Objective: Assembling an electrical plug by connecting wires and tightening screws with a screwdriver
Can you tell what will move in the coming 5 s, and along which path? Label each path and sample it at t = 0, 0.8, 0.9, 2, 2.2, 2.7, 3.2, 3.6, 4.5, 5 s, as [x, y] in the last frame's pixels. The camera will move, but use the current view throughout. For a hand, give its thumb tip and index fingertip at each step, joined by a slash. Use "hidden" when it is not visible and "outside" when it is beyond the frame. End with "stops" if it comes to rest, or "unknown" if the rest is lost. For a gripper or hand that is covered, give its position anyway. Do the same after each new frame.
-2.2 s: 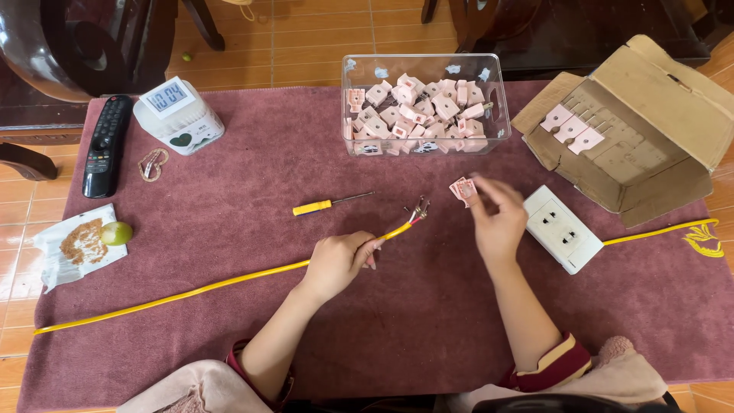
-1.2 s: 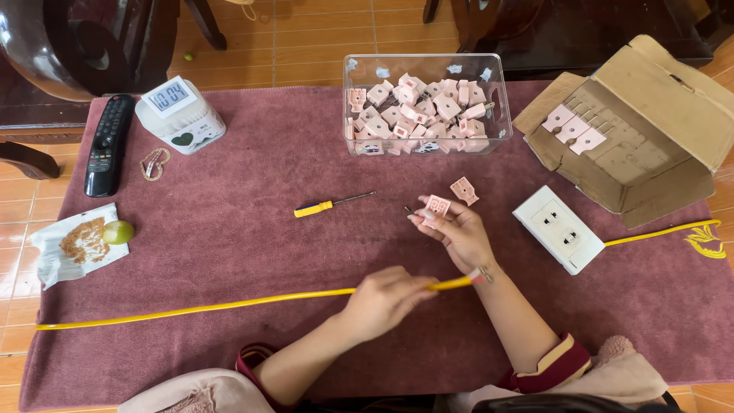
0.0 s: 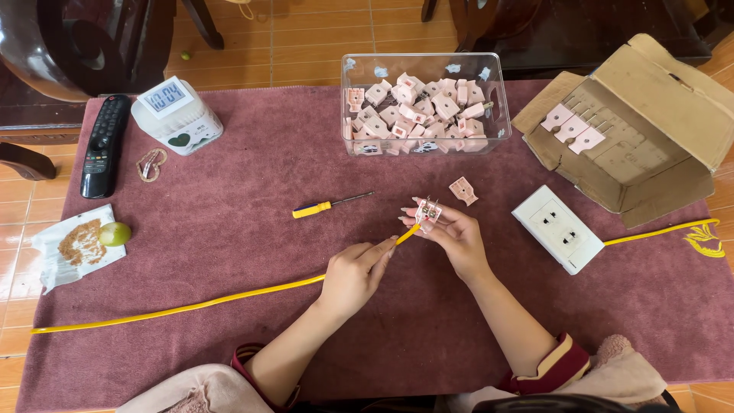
yellow electrical cable: [239, 296] [239, 305] [239, 306] [235, 333] [236, 333] [236, 317] [239, 307] [248, 299] [246, 302] [238, 310]
pink plug base shell: [428, 213] [420, 227] [417, 233] [387, 261] [389, 260] [397, 245] [415, 233] [435, 218] [451, 207] [409, 238]
pink plug cover shell: [462, 190] [462, 190] [462, 190] [462, 190] [462, 190] [462, 190] [462, 190] [462, 190] [442, 199] [375, 238]
left hand: [386, 251]/[395, 244] [391, 265]/[396, 255] [395, 256]/[388, 251] [386, 239]/[386, 244] [388, 243]/[386, 243] [386, 239]/[391, 233] [400, 264]/[393, 274] [329, 287]/[334, 300] [382, 244]/[376, 250] [385, 256]/[385, 222]
right hand: [422, 225]/[417, 200] [419, 219]/[409, 215] [418, 224]/[407, 220] [387, 256]/[375, 262] [381, 260]/[374, 263] [393, 247]/[391, 254] [407, 230]/[397, 230] [434, 214]/[420, 215] [446, 213]/[448, 209] [406, 236]/[400, 236]

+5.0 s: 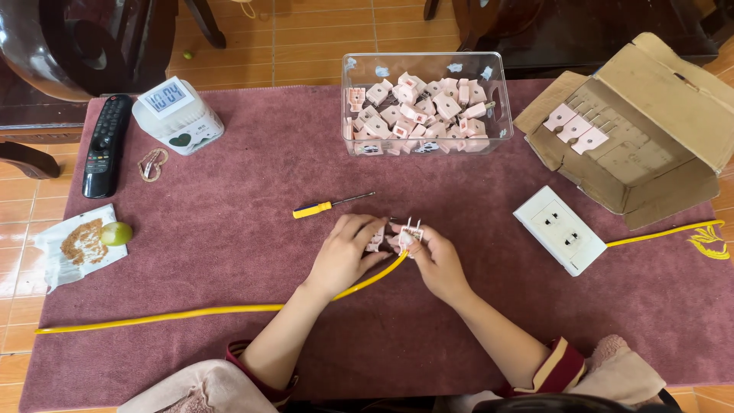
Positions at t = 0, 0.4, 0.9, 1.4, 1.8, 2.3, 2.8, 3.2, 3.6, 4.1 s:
yellow electrical cable: [239, 309] [239, 307] [239, 317] [238, 316] [238, 294] [239, 296] stops
yellow-handled screwdriver: [330, 204] [330, 204] [330, 204] [330, 204] [330, 204] [348, 208] [355, 222] [359, 223] [368, 229] [370, 230]
pink plug base shell: [409, 237] [410, 236] [403, 248] [405, 246] [421, 226] [430, 216] [425, 217] [421, 218] stops
pink plug cover shell: [375, 237] [384, 242] [399, 249] [402, 244] [421, 225] [430, 215] [425, 215] [421, 217] stops
small metal screw: [393, 218] [393, 218] [393, 218] [393, 218] [393, 218] [393, 218] [397, 217] [410, 215] [420, 222] [418, 223]
left hand: [385, 256]/[385, 222] [398, 267]/[384, 234] [404, 269]/[402, 242] [407, 266]/[406, 235] [312, 228]/[311, 180] [350, 219]/[348, 205] [355, 226]/[355, 217] [355, 228]/[359, 217] [363, 236]/[366, 224] [365, 235]/[368, 225]
right hand: [406, 236]/[400, 236] [410, 233]/[402, 231] [397, 249]/[392, 253] [397, 250]/[392, 244] [413, 226]/[410, 216] [424, 223]/[425, 218] [417, 224]/[419, 218] [414, 228]/[415, 220] stops

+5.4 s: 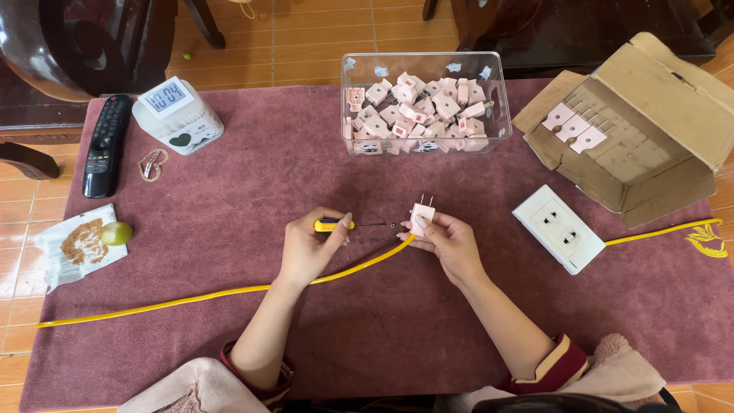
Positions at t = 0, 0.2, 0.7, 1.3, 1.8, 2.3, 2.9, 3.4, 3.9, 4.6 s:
yellow electrical cable: [239, 290] [238, 292] [238, 306] [238, 309] [238, 290] stops
yellow-handled screwdriver: [351, 225] [354, 226] [350, 221] [352, 225] [349, 224] [364, 236] stops
left hand: [348, 224]/[349, 222] [354, 227]/[355, 223] [346, 221]/[350, 219] [346, 221]/[351, 220] [341, 220]/[347, 217] [363, 243]/[362, 232] [366, 247]/[362, 239] [358, 231]/[361, 242] [357, 236]/[361, 245] [360, 248]/[376, 247]
right hand: [420, 220]/[415, 214] [416, 225]/[413, 215] [413, 231]/[407, 217] [415, 233]/[405, 225] [422, 222]/[415, 213] [411, 231]/[417, 220] [410, 230]/[417, 222] [407, 229]/[417, 220] [408, 230]/[415, 221] [403, 232]/[414, 222]

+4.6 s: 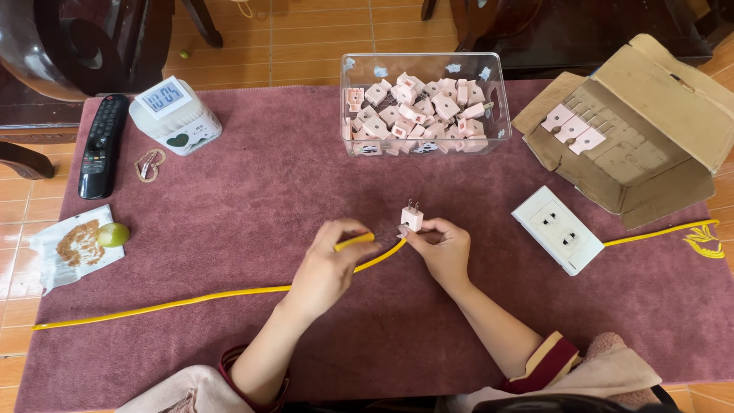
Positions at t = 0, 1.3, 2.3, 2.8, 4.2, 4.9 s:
yellow-handled screwdriver: [369, 237] [369, 236] [369, 234] [366, 233] [368, 232] [311, 202]
left hand: [361, 249]/[377, 247] [364, 241]/[380, 228] [364, 242]/[375, 231] [375, 244]/[374, 221] [362, 237]/[371, 226] [392, 275]/[401, 253]
right hand: [403, 233]/[415, 223] [403, 231]/[415, 223] [404, 231]/[415, 224] [403, 229]/[417, 225] [404, 229]/[415, 224] [417, 229]/[407, 199]

